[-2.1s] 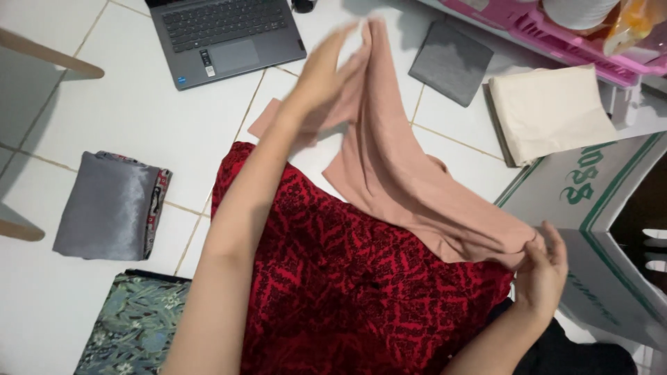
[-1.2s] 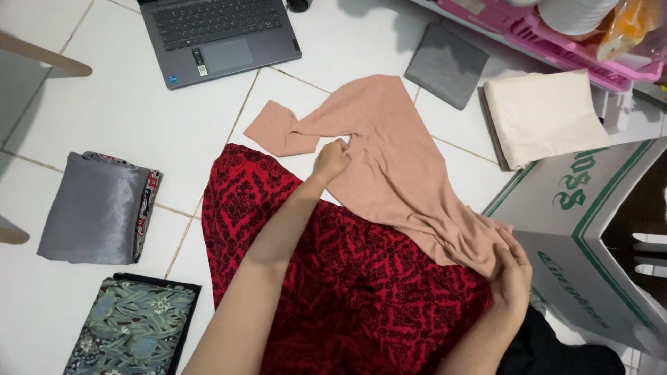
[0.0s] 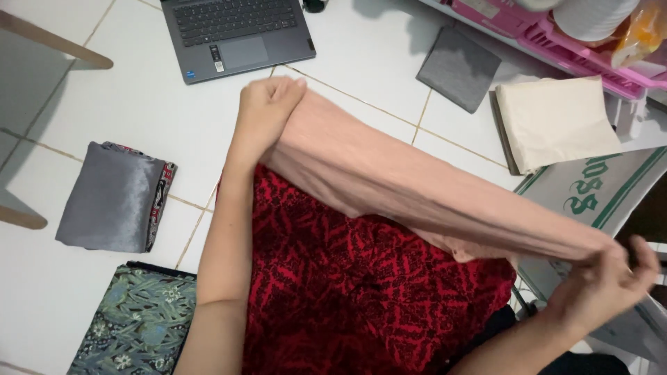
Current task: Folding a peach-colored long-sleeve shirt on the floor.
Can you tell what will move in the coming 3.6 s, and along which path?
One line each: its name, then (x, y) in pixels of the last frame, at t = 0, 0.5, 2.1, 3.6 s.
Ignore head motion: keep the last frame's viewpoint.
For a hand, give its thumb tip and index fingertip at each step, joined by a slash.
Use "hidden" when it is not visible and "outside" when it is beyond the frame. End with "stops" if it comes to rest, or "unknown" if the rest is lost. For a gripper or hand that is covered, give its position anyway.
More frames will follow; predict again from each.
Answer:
peach long-sleeve shirt: (417, 187) (408, 195) (447, 127) (426, 189)
left hand: (306, 86)/(283, 115) (285, 103)/(279, 127) (310, 2)/(297, 19) (275, 115)/(270, 85)
right hand: (615, 263)/(640, 257) (581, 257)/(599, 252) (641, 134)/outside (625, 252)/(647, 245)

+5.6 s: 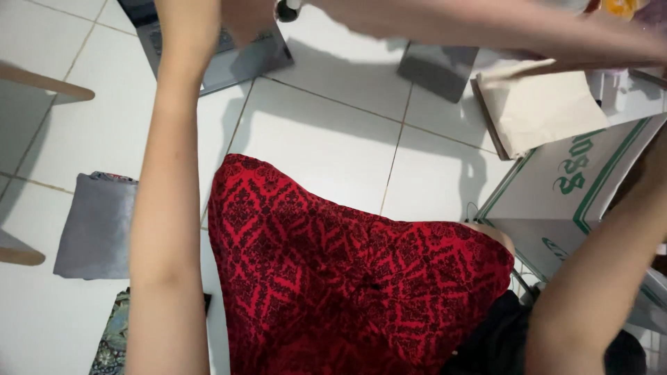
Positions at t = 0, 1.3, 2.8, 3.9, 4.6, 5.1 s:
peach long-sleeve shirt: (459, 21) (364, 134) (356, 130) (366, 126) stops
left hand: outside (264, 167)/(255, 156) (234, 111)/(200, 114) (304, 187)/(311, 169) (297, 173)/(295, 177) (298, 172)/(298, 174)
right hand: (629, 109)/(630, 100) (451, 205)/(449, 198) (363, 165)/(370, 145) (375, 166)/(381, 147) (376, 126)/(378, 123) (365, 135)/(371, 134)

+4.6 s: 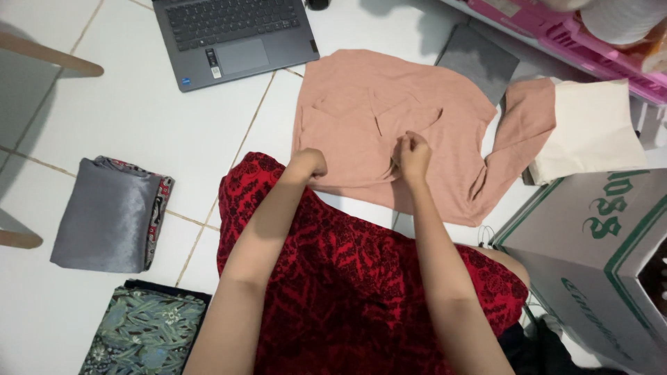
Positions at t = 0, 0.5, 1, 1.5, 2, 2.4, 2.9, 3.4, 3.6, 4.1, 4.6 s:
left hand: (316, 174)/(313, 177) (316, 172)/(316, 173) (316, 170)/(317, 171) (316, 168)/(316, 169) (339, 131)/(340, 110) (337, 131)/(335, 121) (329, 131)/(324, 116) (333, 134)/(328, 115) (339, 136)/(325, 110) (349, 165)/(337, 118) (349, 185)/(335, 131)
right hand: (405, 136)/(406, 133) (393, 143)/(399, 144) (399, 155)/(402, 150) (439, 150)/(440, 160) (424, 157)/(438, 132) (426, 149)/(434, 140) (478, 159)/(472, 153) (490, 140)/(488, 147) (513, 134)/(521, 132) (462, 162)/(479, 158) (495, 162)/(503, 162)

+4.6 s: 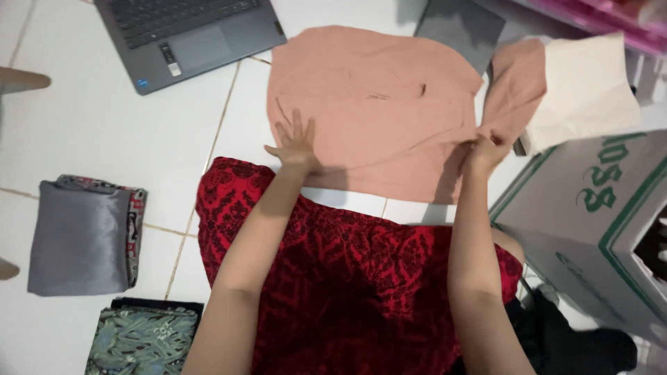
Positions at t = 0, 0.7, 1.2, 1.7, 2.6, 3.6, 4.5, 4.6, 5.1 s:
left hand: (333, 174)/(313, 117) (324, 169)/(310, 120) (335, 169)/(333, 126) (357, 129)/(344, 114) (335, 119)/(322, 101) (293, 81)/(296, 69) (334, 114)/(314, 81) (349, 130)/(333, 92) (348, 145)/(339, 108)
right hand: (484, 133)/(491, 131) (504, 143)/(530, 135) (559, 143)/(559, 131) (366, 176)/(359, 164) (404, 178)/(408, 166) (437, 163)/(437, 161) (428, 165)/(447, 152) (424, 170)/(442, 159) (446, 182)/(441, 175)

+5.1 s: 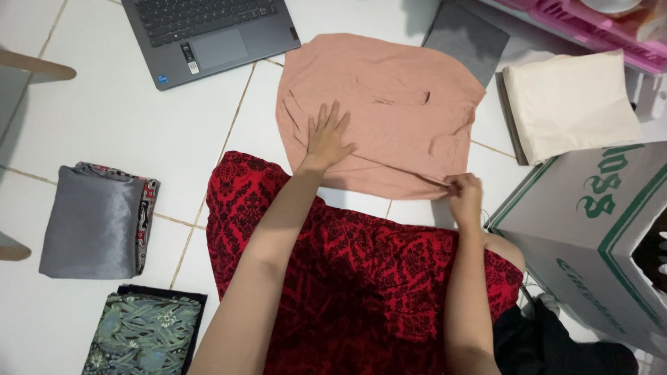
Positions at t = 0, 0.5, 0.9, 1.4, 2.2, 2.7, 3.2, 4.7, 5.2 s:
peach long-sleeve shirt: (377, 117) (377, 116) (377, 117) (381, 121) (421, 128) (421, 129) (422, 130) stops
left hand: (354, 148)/(347, 112) (356, 147)/(344, 106) (353, 155)/(341, 106) (319, 145)/(278, 124) (412, 192)/(424, 172) (381, 208)/(389, 173) (391, 190)/(392, 181) (403, 209)/(415, 197) (387, 195)/(393, 159)
right hand: (450, 188)/(445, 181) (424, 162)/(430, 143) (411, 155)/(428, 133) (413, 163)/(430, 144) (420, 171)/(432, 147) (418, 170)/(432, 147) (418, 170)/(430, 147) (460, 116)/(466, 107) (460, 111)/(472, 98)

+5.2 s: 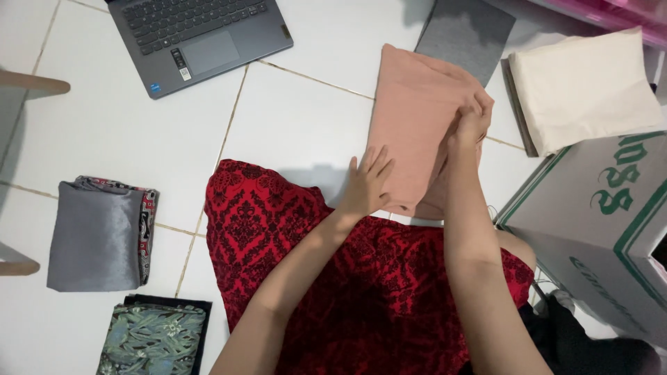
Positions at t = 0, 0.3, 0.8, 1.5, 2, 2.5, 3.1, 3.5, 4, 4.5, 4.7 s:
left hand: (386, 196)/(392, 159) (384, 198)/(392, 164) (382, 206)/(392, 167) (380, 209)/(391, 169) (372, 205)/(391, 171) (387, 170)/(384, 139) (386, 172)/(382, 142) stops
right hand: (463, 107)/(475, 92) (463, 125)/(472, 111) (388, 128)/(398, 105) (375, 108)/(385, 84) (374, 108)/(386, 85) (392, 130)/(403, 109) (394, 132)/(406, 113) (378, 120)/(387, 99) (380, 121)/(388, 100) (378, 106)/(388, 85) (370, 96)/(376, 74)

